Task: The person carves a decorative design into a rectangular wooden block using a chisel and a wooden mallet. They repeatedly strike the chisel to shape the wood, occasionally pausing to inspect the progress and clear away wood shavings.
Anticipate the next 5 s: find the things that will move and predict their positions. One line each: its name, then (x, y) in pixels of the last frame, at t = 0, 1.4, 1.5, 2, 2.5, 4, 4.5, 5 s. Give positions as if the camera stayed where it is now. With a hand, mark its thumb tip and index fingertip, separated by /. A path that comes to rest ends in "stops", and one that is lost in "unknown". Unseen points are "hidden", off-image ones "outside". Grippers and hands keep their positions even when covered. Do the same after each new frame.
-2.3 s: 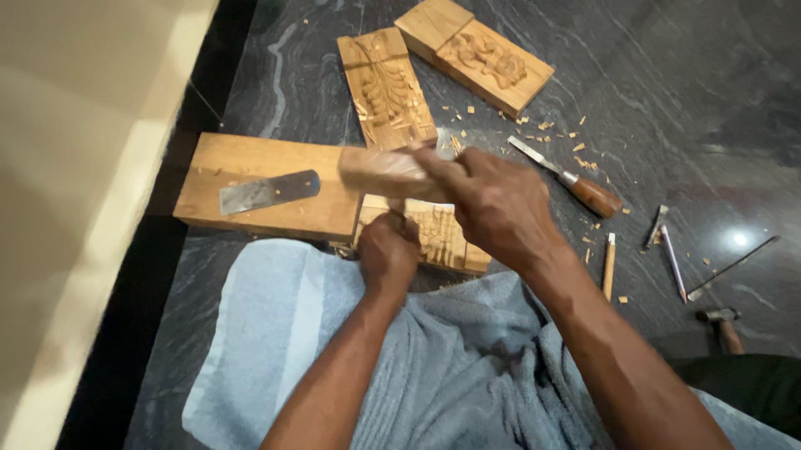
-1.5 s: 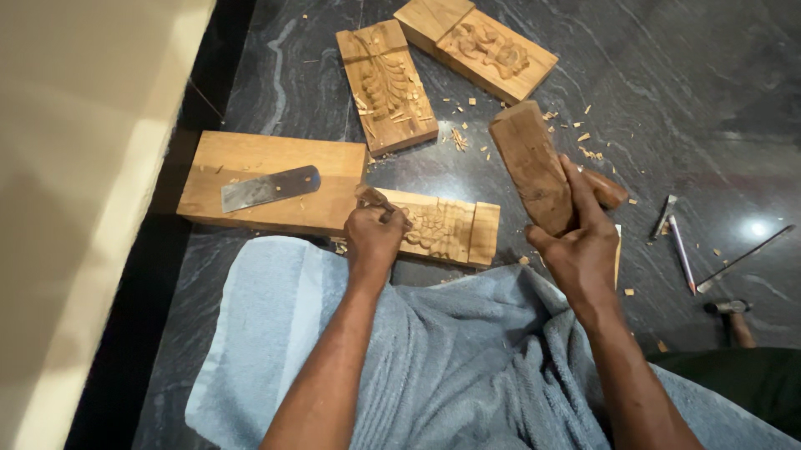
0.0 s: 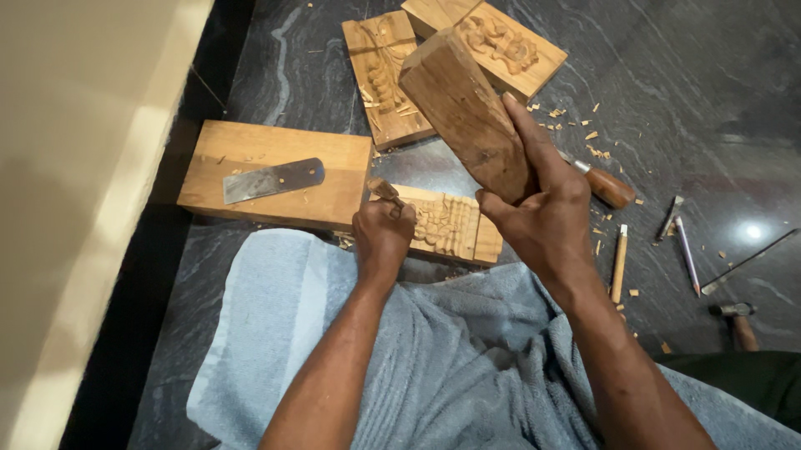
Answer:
wooden mallet: (473, 125) (502, 169) (501, 164) (456, 135) (445, 151) (412, 148) (432, 126) (394, 175)
right hand: (484, 192)/(512, 98) (511, 222)/(537, 146) (510, 219)/(538, 142) (482, 194)/(488, 111) (486, 197)/(475, 127) (465, 177)/(432, 121) (479, 171)/(458, 94) (449, 175)/(405, 143)

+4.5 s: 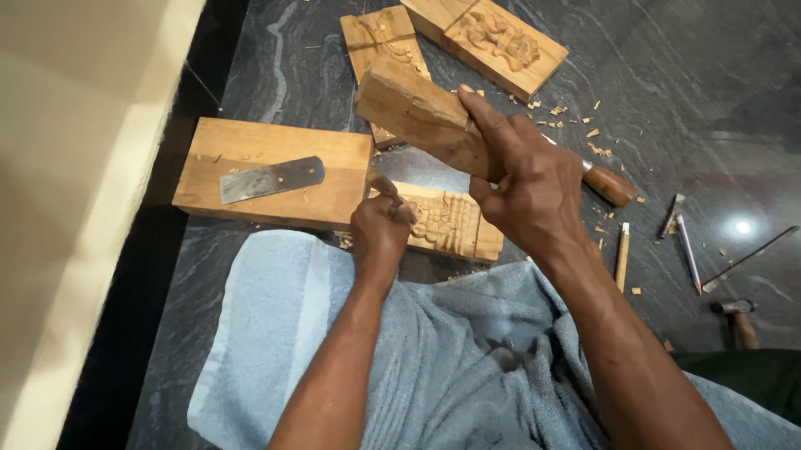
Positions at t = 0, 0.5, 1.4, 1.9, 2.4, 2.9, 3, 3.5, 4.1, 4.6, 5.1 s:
wooden mallet: (438, 125) (397, 175) (378, 196) (435, 121) (425, 124) (404, 189) (418, 165) (556, 212) (553, 232) (541, 225) (541, 225)
small carving chisel: (390, 195) (396, 207) (405, 218) (386, 212) (397, 208) (408, 216) (403, 207) (374, 180) (470, 219) (505, 220) (453, 225)
left hand: (413, 206)/(407, 213) (406, 202)/(413, 210) (416, 213)/(415, 214) (410, 207)/(410, 214) (421, 205)/(417, 216) (423, 212)/(422, 212) (427, 207)/(429, 209) (396, 179)/(399, 166) (465, 217)/(471, 212) (396, 196)/(408, 139) (395, 231)/(411, 183)
right hand: (486, 172)/(466, 93) (455, 175)/(411, 142) (431, 180)/(384, 163) (501, 164)/(469, 94) (492, 170)/(462, 91) (453, 184)/(410, 156) (472, 183)/(440, 138) (537, 252)/(548, 220) (559, 223)/(576, 210) (509, 237)/(504, 230) (464, 235)/(456, 217)

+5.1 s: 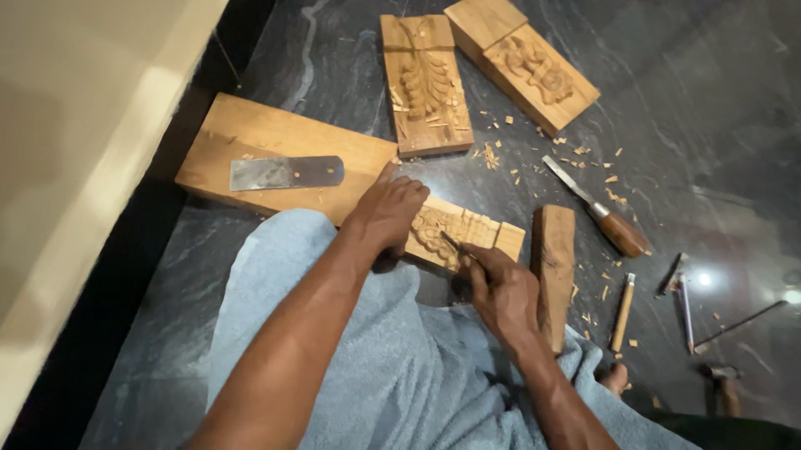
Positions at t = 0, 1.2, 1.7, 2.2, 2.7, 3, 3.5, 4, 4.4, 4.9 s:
small carving chisel: (461, 250) (450, 254) (454, 250) (456, 247) (473, 256) (477, 262) (452, 258) (449, 258) (453, 249) (463, 258)
left hand: (397, 242)/(422, 197) (397, 227)/(419, 201) (404, 222)/(421, 198) (403, 230)/(420, 200) (402, 247)/(427, 195) (403, 243)/(425, 201) (413, 226)/(424, 202) (405, 229)/(422, 201) (408, 222)/(422, 205) (404, 237)/(418, 209)
right hand: (470, 262)/(465, 243) (457, 277)/(447, 249) (471, 270)/(454, 250) (477, 266)/(459, 246) (481, 272)/(474, 255) (484, 277)/(477, 253) (460, 266)/(453, 248) (459, 269)/(448, 247) (472, 265)/(455, 248) (476, 264)/(463, 247)

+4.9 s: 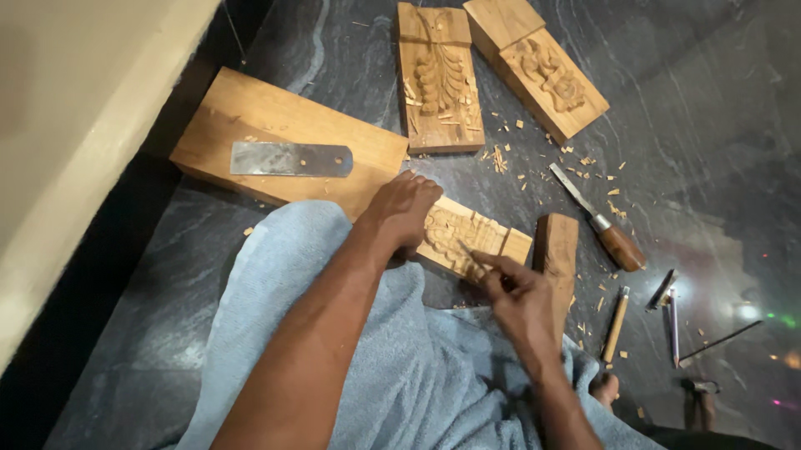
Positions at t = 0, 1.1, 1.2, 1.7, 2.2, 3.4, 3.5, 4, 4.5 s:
small carving chisel: (476, 261) (456, 260) (457, 260) (464, 261) (459, 260) (466, 246) (493, 239) (491, 259) (483, 266)
left hand: (414, 234)/(431, 207) (416, 224)/(435, 198) (416, 223)/(437, 196) (412, 235)/(432, 204) (416, 223)/(436, 197) (422, 220)/(437, 200) (418, 226)/(435, 204) (419, 227)/(438, 190) (402, 228)/(428, 187)
right hand: (488, 269)/(477, 250) (466, 272)/(459, 255) (467, 270)/(459, 253) (474, 272)/(465, 254) (473, 273)/(463, 253) (486, 259)/(469, 245) (497, 256)/(481, 241) (502, 270)/(497, 254) (489, 271)/(486, 255)

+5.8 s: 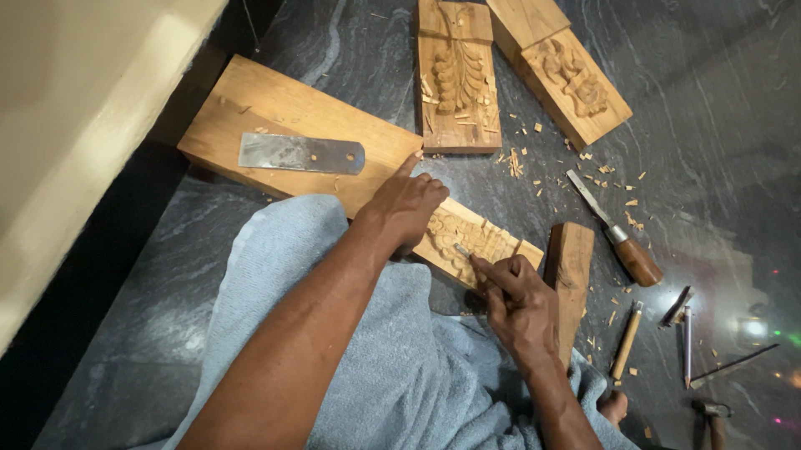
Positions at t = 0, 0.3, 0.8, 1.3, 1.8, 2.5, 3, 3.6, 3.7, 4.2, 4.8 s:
small carving chisel: (473, 260) (473, 259) (472, 256) (471, 258) (472, 256) (475, 254) (474, 254) (475, 253) (473, 253) (472, 247) (497, 265)
left hand: (404, 239)/(437, 200) (406, 234)/(437, 199) (410, 226)/(437, 200) (416, 218)/(441, 197) (407, 233)/(439, 198) (408, 238)/(440, 200) (409, 233)/(438, 201) (409, 244)/(442, 197) (410, 241)/(439, 202) (410, 233)/(437, 201) (407, 233)/(440, 198)
right hand: (487, 282)/(476, 259) (487, 278)/(476, 256) (497, 279)/(475, 254) (493, 280)/(479, 259) (494, 277)/(477, 258) (506, 278)/(482, 257) (501, 275)/(481, 256) (501, 282)/(483, 257) (510, 278)/(482, 256) (497, 269)/(488, 255) (512, 271)/(502, 263)

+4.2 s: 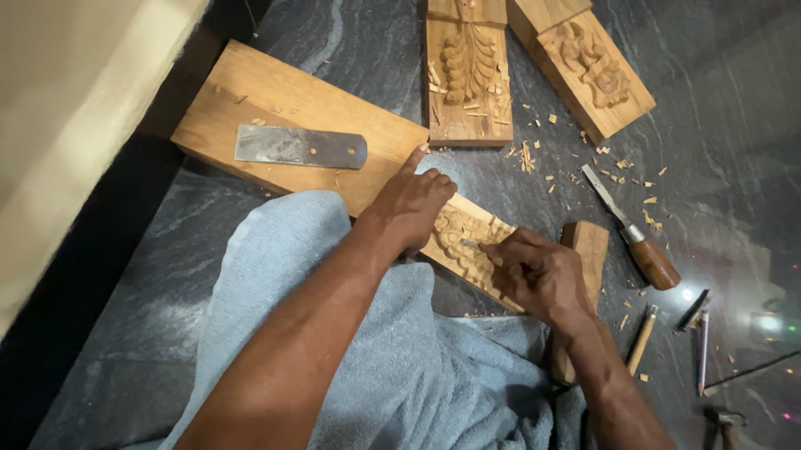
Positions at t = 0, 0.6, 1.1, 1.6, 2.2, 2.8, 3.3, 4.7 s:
small carving chisel: (479, 246) (506, 267) (483, 257) (480, 250) (479, 252) (479, 246) (480, 250) (470, 257)
left hand: (415, 230)/(445, 196) (412, 229)/(447, 194) (416, 233)/(453, 186) (420, 222)/(451, 189) (427, 209)/(445, 199) (435, 207)/(445, 200) (422, 218)/(444, 197) (429, 218)/(448, 199)
right hand: (504, 270)/(495, 255) (520, 273)/(511, 265) (502, 279)/(486, 254) (504, 277)/(482, 256) (501, 271)/(483, 256) (497, 258)/(481, 249) (499, 273)/(488, 257) (497, 274)/(487, 267)

